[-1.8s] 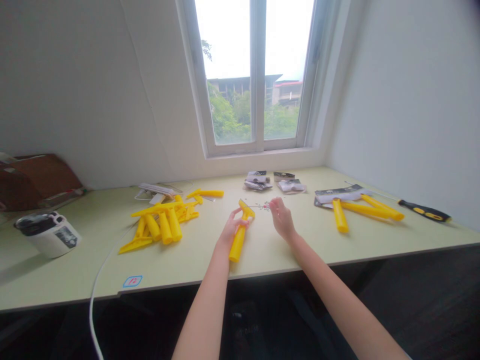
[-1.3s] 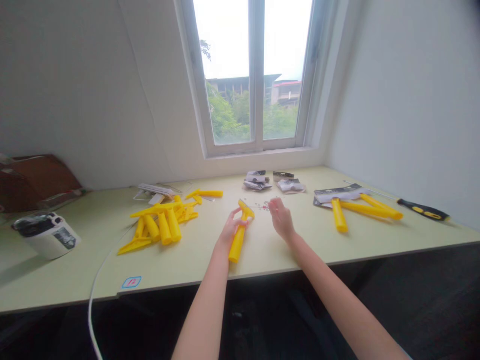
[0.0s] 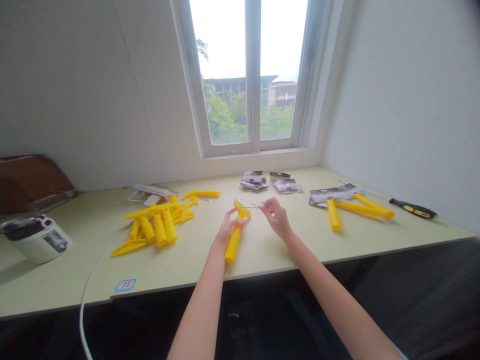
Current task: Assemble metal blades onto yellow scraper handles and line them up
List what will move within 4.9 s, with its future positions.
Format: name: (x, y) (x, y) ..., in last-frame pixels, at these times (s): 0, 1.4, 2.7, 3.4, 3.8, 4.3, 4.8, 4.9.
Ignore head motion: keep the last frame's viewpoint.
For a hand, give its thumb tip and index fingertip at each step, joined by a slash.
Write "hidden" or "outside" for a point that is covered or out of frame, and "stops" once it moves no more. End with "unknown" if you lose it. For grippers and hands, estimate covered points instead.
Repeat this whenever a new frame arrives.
small clear-handled screwdriver: (259, 207) (260, 207) (289, 202) (280, 206) (280, 206) (286, 209) stops
right hand: (262, 207)/(265, 207) (263, 205)/(267, 208) (290, 201)/(292, 202) (278, 210)/(274, 210) (280, 209)/(276, 212) (267, 206)/(264, 207) (254, 212)/(252, 211) (254, 212)/(252, 211)

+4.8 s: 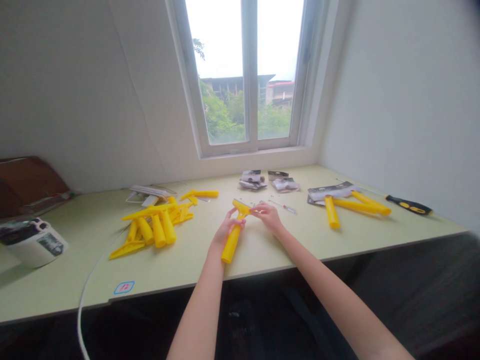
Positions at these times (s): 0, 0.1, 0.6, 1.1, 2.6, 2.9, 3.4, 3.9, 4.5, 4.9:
small clear-handled screwdriver: (284, 207) (284, 207) (284, 207) (284, 207) (281, 204) (278, 202) (270, 200) (265, 205) stops
right hand: (252, 211)/(251, 210) (252, 211)/(251, 210) (252, 211)/(251, 209) (256, 208)/(253, 208) (283, 204)/(277, 202) (280, 201)/(275, 203) (275, 197)/(274, 199) (269, 202)/(266, 204) stops

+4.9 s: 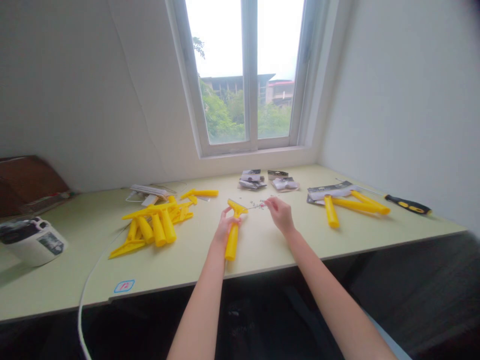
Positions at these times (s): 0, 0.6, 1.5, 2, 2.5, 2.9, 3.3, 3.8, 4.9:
left hand: (238, 221)/(232, 207) (239, 221)/(232, 207) (240, 217)/(239, 212) (240, 217)/(239, 214) (241, 217)/(240, 213) (241, 218)/(240, 213) (242, 218)/(241, 213) (242, 219)/(243, 214) (240, 221)/(238, 214)
right hand: (266, 202)/(266, 204) (269, 201)/(266, 198) (269, 202)/(265, 198) (269, 201)/(268, 196) (270, 201)/(268, 194) (267, 201)/(268, 201) (269, 201)/(266, 203) (270, 201)/(267, 202) (267, 202)/(265, 194)

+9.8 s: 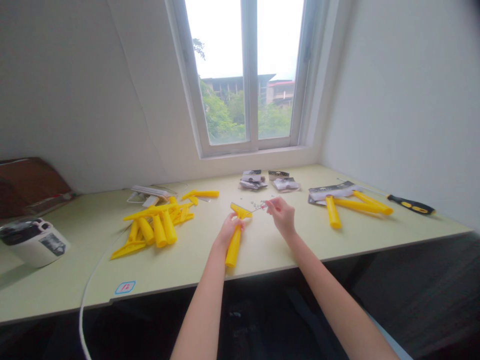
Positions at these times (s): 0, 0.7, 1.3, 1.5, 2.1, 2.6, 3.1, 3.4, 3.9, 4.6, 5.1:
yellow scraper with metal blade: (236, 234) (237, 234) (237, 234) (237, 234) (224, 227) (233, 226) (233, 228) (233, 229) (234, 232) (233, 232) (227, 225)
small clear-handled screwdriver: (265, 205) (265, 206) (264, 206) (265, 206) (257, 210) (251, 218) stops
black and white card sleeve: (285, 184) (285, 184) (285, 184) (285, 184) (285, 184) (285, 184) (285, 184) (285, 184) (286, 182) (289, 180) (276, 176)
left hand: (242, 224)/(242, 215) (243, 224)/(242, 215) (244, 224)/(244, 216) (244, 224)/(243, 215) (221, 214)/(220, 211) (229, 210)/(224, 207) (230, 211)/(229, 207) (230, 212)/(228, 207) (232, 214)/(229, 210) (232, 214)/(230, 210) (222, 212)/(223, 206)
right hand: (268, 202)/(268, 206) (266, 203)/(268, 207) (266, 202)/(267, 206) (266, 202)/(268, 207) (260, 208)/(259, 208) (250, 216)/(247, 219) (256, 206)/(253, 207) (276, 193)/(276, 189) (274, 190)/(279, 189) (285, 190)/(292, 185) (284, 184)/(282, 183)

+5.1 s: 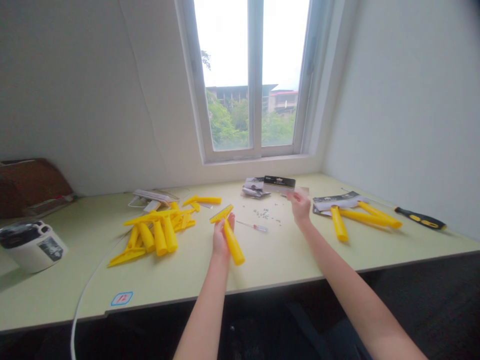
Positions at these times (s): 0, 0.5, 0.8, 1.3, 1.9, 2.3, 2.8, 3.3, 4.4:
yellow scraper with metal blade: (229, 234) (223, 228) (231, 226) (257, 233) (263, 230) (270, 235) (277, 239) (282, 256) (322, 220)
black and white card sleeve: (281, 185) (259, 225) (253, 232) (253, 225) (245, 216) (246, 222) (250, 228) (253, 234) (321, 202)
left hand: (224, 220)/(225, 213) (212, 220)/(216, 214) (222, 217)/(225, 214) (244, 220)/(248, 216) (244, 227)/(242, 215) (230, 216)/(240, 215) (243, 231)/(244, 217) (244, 233)/(249, 221) (249, 235)/(251, 232)
right hand: (288, 193)/(286, 191) (270, 218)/(264, 219) (261, 223)/(257, 223) (262, 218)/(260, 220) (266, 232)/(260, 210) (276, 240)/(263, 226) (284, 243)/(271, 232) (259, 229)/(255, 220) (320, 201)/(332, 196)

